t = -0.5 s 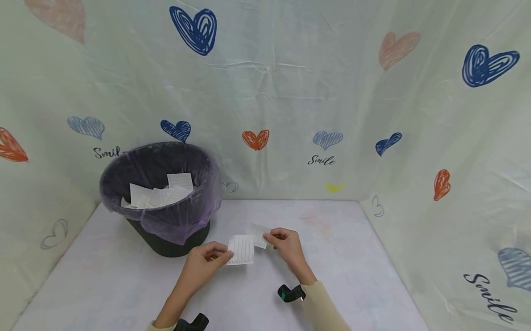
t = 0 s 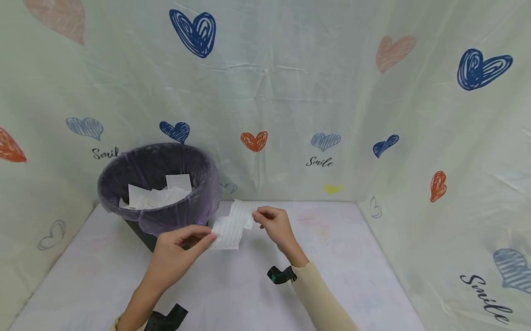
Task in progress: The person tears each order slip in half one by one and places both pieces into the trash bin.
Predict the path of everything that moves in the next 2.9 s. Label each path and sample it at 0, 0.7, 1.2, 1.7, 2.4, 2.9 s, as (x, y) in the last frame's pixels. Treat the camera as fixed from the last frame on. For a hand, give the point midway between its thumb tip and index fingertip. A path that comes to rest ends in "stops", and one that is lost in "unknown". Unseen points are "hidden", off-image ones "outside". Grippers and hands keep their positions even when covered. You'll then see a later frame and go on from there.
torn white order slip half: (227, 234) (192, 195) (173, 181) (163, 178) (157, 181) (150, 191)
torn white order slip half: (242, 215) (226, 190) (219, 179) (209, 174) (194, 169) (187, 177)
left hand: (209, 238) (170, 203) (151, 188) (141, 185) (133, 183) (130, 186)
right hand: (250, 215) (234, 189) (228, 177) (218, 170) (203, 166) (193, 172)

